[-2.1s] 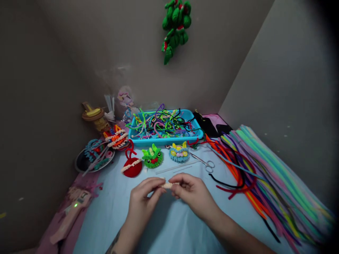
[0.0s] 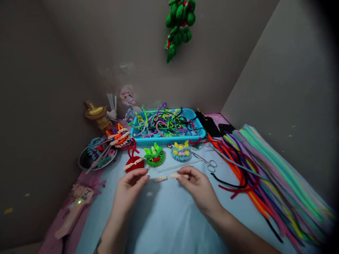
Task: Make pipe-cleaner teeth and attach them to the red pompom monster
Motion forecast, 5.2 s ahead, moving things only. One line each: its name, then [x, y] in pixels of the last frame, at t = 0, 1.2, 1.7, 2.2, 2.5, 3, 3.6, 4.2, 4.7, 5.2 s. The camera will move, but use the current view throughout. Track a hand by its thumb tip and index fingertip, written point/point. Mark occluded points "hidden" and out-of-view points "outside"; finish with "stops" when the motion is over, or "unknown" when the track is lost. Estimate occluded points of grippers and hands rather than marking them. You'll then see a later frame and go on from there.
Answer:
cream coiled pipe-cleaner strip: [172, 177] [173, 185] [171, 188] [170, 190] [171, 189] stops
left hand: [150, 177]/[150, 173] [168, 184]/[172, 186] [169, 184]/[172, 193] [169, 183]/[171, 191] [170, 184]/[171, 186] [169, 185]/[168, 183] [168, 189]/[167, 186] [168, 190]/[168, 187] [168, 191]/[170, 190] [168, 190]/[167, 184]
right hand: [177, 178]/[179, 176] [178, 185]/[177, 187] [180, 189]/[175, 196] [179, 191]/[174, 198] [177, 190]/[176, 198] [174, 189]/[174, 191] [177, 187]/[174, 186] [175, 190]/[174, 186] [177, 188]/[176, 186] [178, 188]/[178, 184]

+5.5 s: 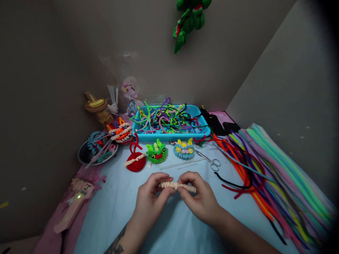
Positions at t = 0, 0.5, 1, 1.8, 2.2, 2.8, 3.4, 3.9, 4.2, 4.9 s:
left hand: [172, 188]/[168, 179] [171, 189]/[171, 186] [172, 191]/[172, 188] [174, 191]/[174, 187] [172, 190]/[172, 185] [173, 188]/[170, 186] [173, 190]/[175, 189] [176, 189]/[172, 192] [175, 189]/[172, 191] [174, 190]/[174, 184]
right hand: [183, 187]/[181, 184] [180, 186]/[180, 184] [179, 188]/[179, 185] [181, 189]/[182, 186] [180, 187]/[182, 186] [180, 188]/[181, 187] [182, 188]/[181, 185] [181, 191]/[178, 189] [181, 190]/[179, 191] [180, 187]/[176, 185]

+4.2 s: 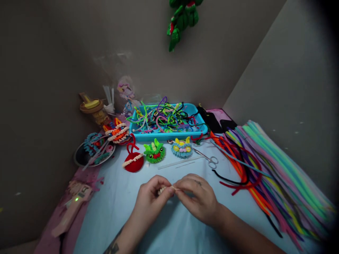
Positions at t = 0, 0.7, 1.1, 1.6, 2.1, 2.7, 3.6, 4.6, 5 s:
left hand: [173, 188]/[170, 190] [172, 189]/[171, 183] [170, 188]/[171, 188] [172, 188]/[171, 187] [172, 189]/[169, 187] [171, 189]/[169, 188] [168, 186]/[168, 183] stops
right hand: [179, 189]/[176, 190] [178, 186]/[174, 185] [178, 186]/[173, 186] [178, 188]/[172, 185] [179, 187]/[174, 191] [177, 187]/[173, 190] [180, 184]/[177, 187] [177, 185]/[174, 184] [176, 186]/[172, 183]

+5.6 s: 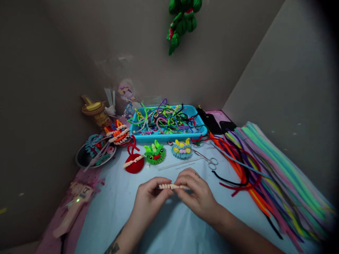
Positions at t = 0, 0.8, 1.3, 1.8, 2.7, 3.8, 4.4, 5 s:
cream coiled pipe-cleaner strip: [173, 186] [173, 182] [170, 176] [170, 178] [169, 182] [172, 182] [173, 180] [170, 182]
left hand: [171, 190]/[170, 185] [165, 183]/[164, 181] [161, 180]/[159, 172] [162, 181]/[165, 182] [166, 185]/[168, 178] [168, 185]/[169, 183] [167, 184]/[168, 180] [169, 188]/[169, 182]
right hand: [177, 187]/[175, 188] [179, 182]/[176, 179] [184, 175]/[180, 173] [180, 179]/[177, 180] [177, 182]/[172, 179] [176, 182]/[172, 180] [179, 181]/[175, 178] [176, 183]/[170, 179]

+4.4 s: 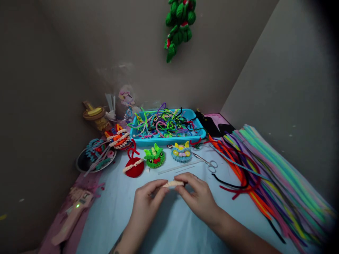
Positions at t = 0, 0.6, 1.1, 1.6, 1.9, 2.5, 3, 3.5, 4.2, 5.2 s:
cream coiled pipe-cleaner strip: [173, 183] [170, 186] [170, 186] [169, 186] [170, 185] [169, 184] [168, 189] [166, 180] [179, 177] [142, 178]
left hand: [167, 188]/[168, 184] [169, 191]/[169, 185] [169, 188]/[169, 187] [168, 187]/[166, 188] [167, 187]/[167, 187] [167, 190]/[166, 181] [169, 191]/[169, 190] [163, 187]/[162, 180] [133, 178]/[133, 172] [132, 172]/[131, 167]
right hand: [178, 185]/[175, 182] [176, 186]/[169, 183] [176, 186]/[170, 184] [175, 186]/[173, 188] [176, 187]/[173, 184] [176, 185]/[171, 183] [174, 190]/[168, 190] [176, 188]/[172, 168] [176, 180]/[173, 179] [142, 182]/[139, 182]

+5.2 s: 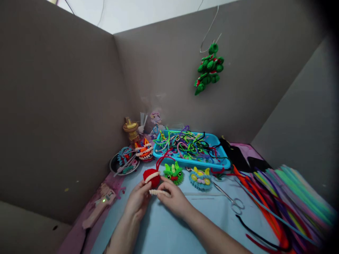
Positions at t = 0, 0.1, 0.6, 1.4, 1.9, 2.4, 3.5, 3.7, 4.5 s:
cream coiled pipe-cleaner strip: [159, 192] [160, 191] [175, 174] [173, 176] [172, 171] [173, 170] [172, 174] [172, 173] [167, 177]
red pompom monster: [151, 178] [147, 178] [171, 167] [171, 169] [167, 168] [168, 168] [167, 167] [168, 167] [162, 169]
left hand: [153, 183]/[152, 178] [151, 182]/[150, 177] [171, 176]/[168, 163] [169, 176]/[169, 170] [162, 175]/[162, 164] [161, 177]/[162, 162] [162, 178]/[163, 165] [163, 178]/[165, 166] [162, 176]/[160, 165]
right hand: [160, 196]/[157, 195] [160, 193]/[158, 192] [180, 173]/[175, 175] [177, 175]/[172, 175] [179, 171]/[179, 172] [180, 168]/[181, 170] [178, 167]/[181, 170] [179, 167]/[182, 170] [172, 180]/[166, 175]

